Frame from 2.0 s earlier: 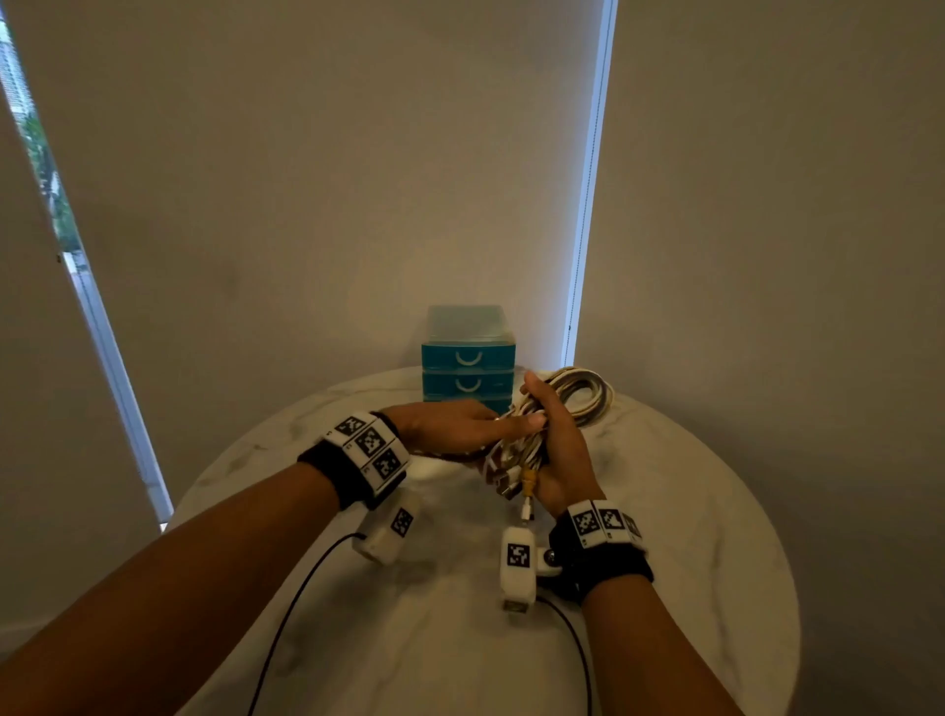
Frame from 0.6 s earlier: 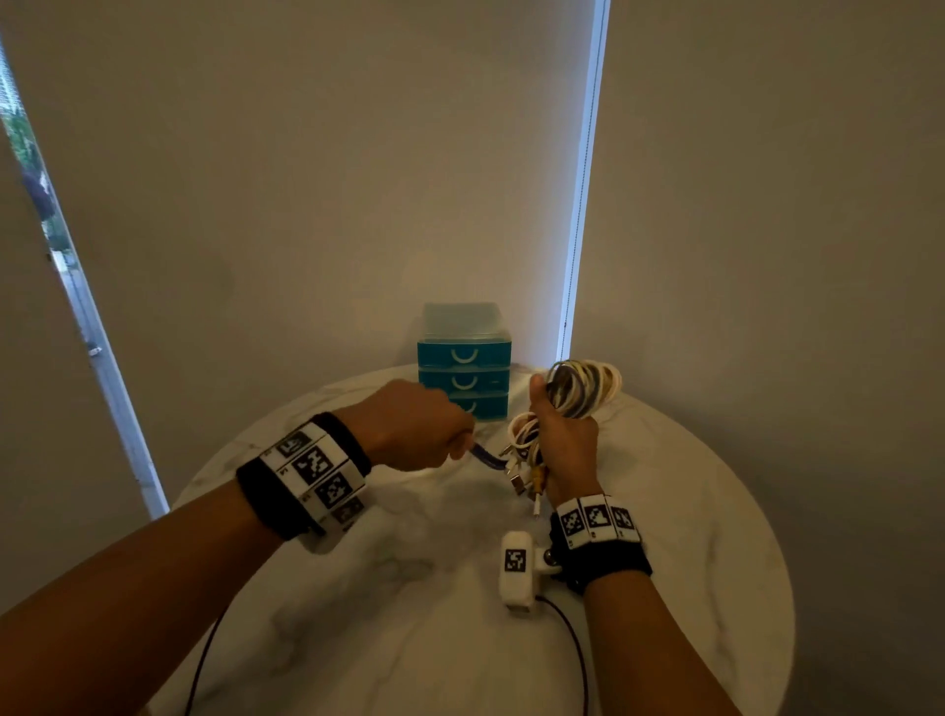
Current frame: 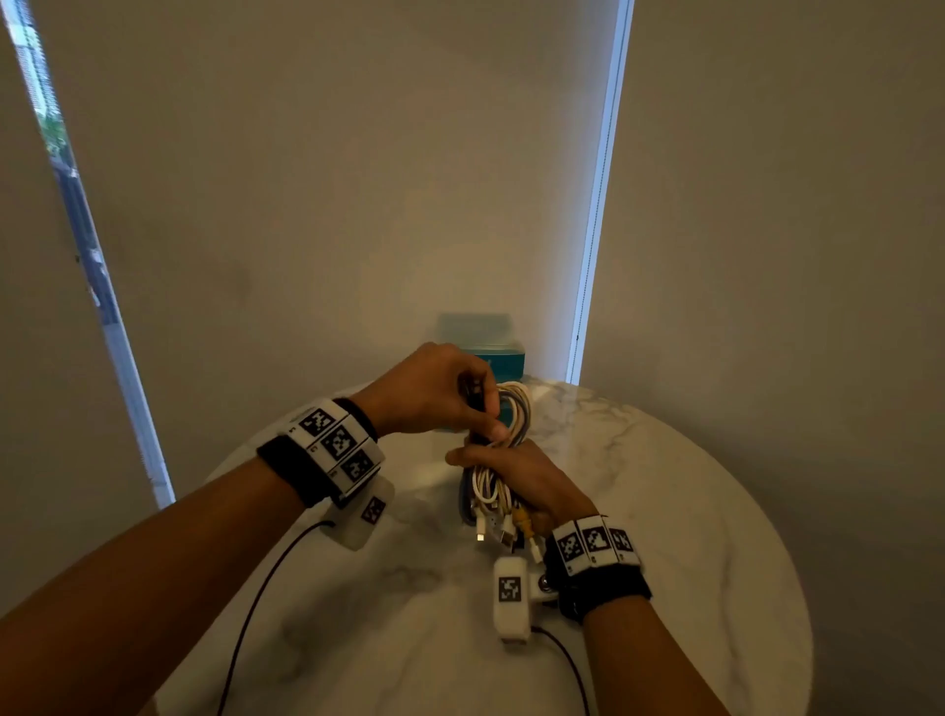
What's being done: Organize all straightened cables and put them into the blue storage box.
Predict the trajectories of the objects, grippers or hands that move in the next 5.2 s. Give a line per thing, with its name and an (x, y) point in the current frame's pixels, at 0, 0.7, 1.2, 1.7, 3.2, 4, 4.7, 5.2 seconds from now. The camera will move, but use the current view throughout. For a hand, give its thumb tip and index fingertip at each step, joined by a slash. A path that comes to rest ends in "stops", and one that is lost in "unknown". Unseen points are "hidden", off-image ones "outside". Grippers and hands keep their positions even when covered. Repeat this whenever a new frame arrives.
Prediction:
bundle of coiled cables: (495, 458) (522, 435) (543, 435) (586, 428) (523, 418) (529, 416) (526, 419) (512, 409)
blue storage box with drawers: (484, 357) (488, 367) (521, 377) (491, 386) (443, 427) (450, 433) stops
left hand: (505, 433)/(493, 414) (470, 390)/(478, 362) (513, 343)/(499, 380) (471, 358)/(478, 345) (510, 380)/(483, 357) (510, 396)/(496, 362) (501, 395)/(495, 378) (504, 382)/(496, 373)
right hand: (450, 456)/(453, 438) (512, 420)/(506, 403) (526, 407)/(503, 405) (564, 412)/(551, 408) (502, 430)/(541, 411) (510, 393)/(524, 393) (495, 391)/(519, 356) (511, 420)/(502, 408)

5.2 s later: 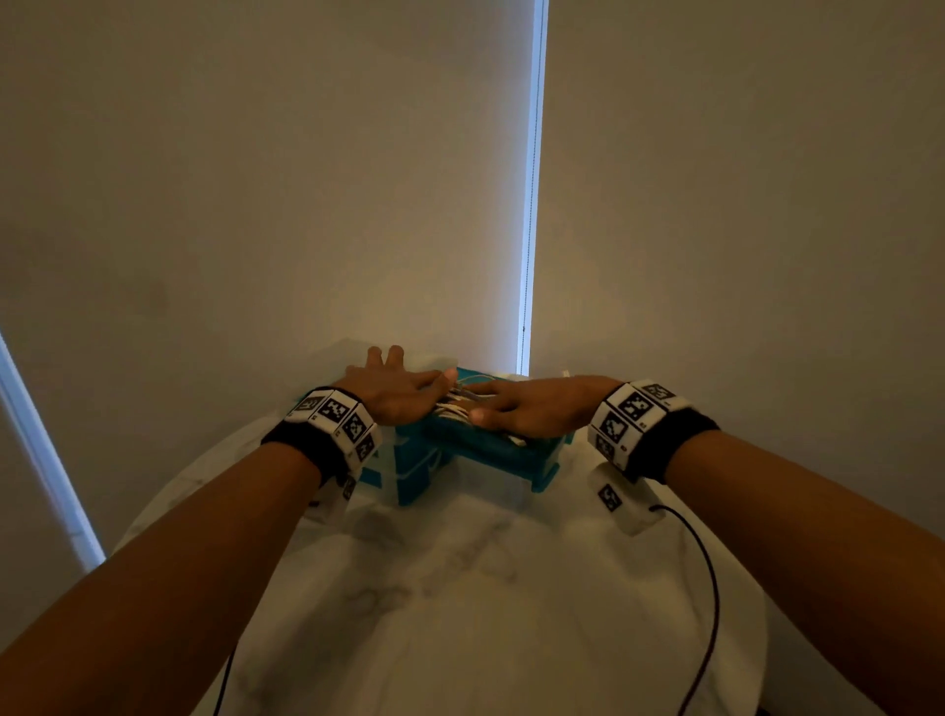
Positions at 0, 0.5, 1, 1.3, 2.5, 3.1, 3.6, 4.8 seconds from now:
bundle of coiled cables: (467, 406) (481, 403) (476, 405) (490, 412) (456, 403) (463, 403) (461, 402) (447, 406)
left hand: (457, 380)/(447, 371) (465, 404)/(449, 379) (467, 400)/(452, 382) (469, 391)/(450, 378) (444, 370)/(437, 352) (462, 390)/(433, 353) (449, 369)/(437, 343) (455, 381)/(441, 348)
right hand: (468, 418)/(457, 407) (473, 422)/(487, 335) (475, 406)/(500, 354) (511, 372)/(505, 390) (478, 371)/(463, 336) (479, 358)/(481, 380) (489, 373)/(482, 396) (464, 369)/(460, 387)

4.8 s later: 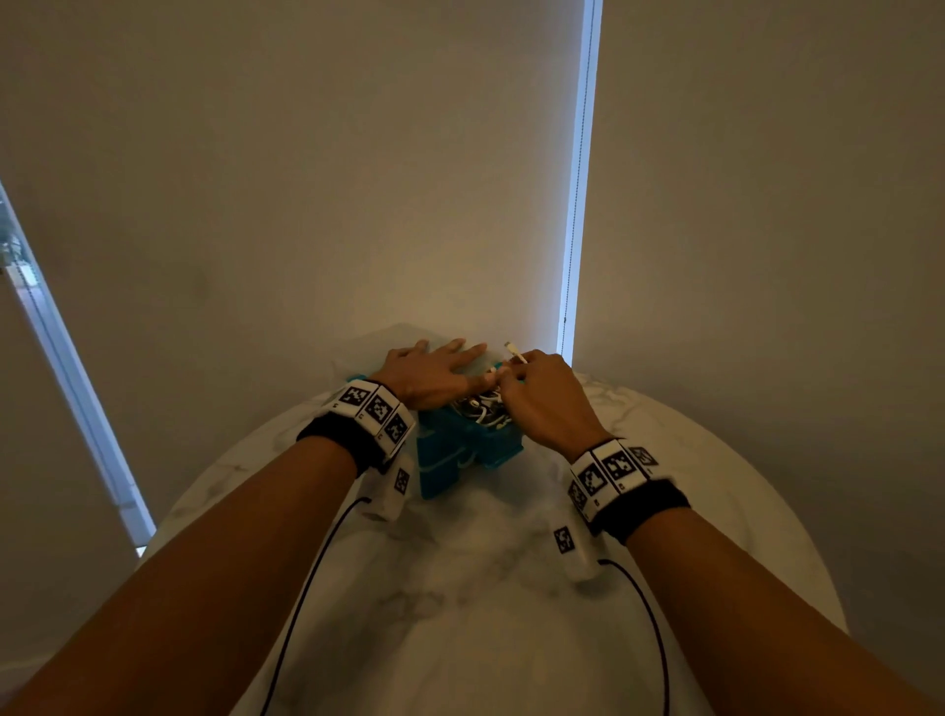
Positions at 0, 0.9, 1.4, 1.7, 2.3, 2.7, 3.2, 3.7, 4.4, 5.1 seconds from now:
bundle of coiled cables: (486, 404) (488, 395) (487, 403) (477, 401) (470, 392) (460, 393) (460, 396) (448, 392) hidden hidden
blue storage box with drawers: (437, 425) (431, 425) (437, 425) (437, 422) (426, 422) (427, 418) (440, 417) (445, 407) (449, 406) (461, 372)
left hand: (495, 377)/(480, 342) (488, 380)/(480, 342) (495, 379)/(482, 340) (491, 379)/(477, 342) (470, 392)/(475, 345) (472, 379)/(477, 345) (473, 378)/(483, 352) (461, 386)/(458, 336) (450, 400)/(468, 345) (454, 366)/(468, 326)
right hand: (505, 365)/(500, 384) (507, 365)/(498, 366) (500, 370)/(501, 391) (490, 388)/(498, 377) (497, 377)/(502, 365) (489, 374)/(491, 362) (489, 375)/(499, 357) (459, 389)/(491, 358) (461, 385)/(492, 372) (453, 449)/(462, 463)

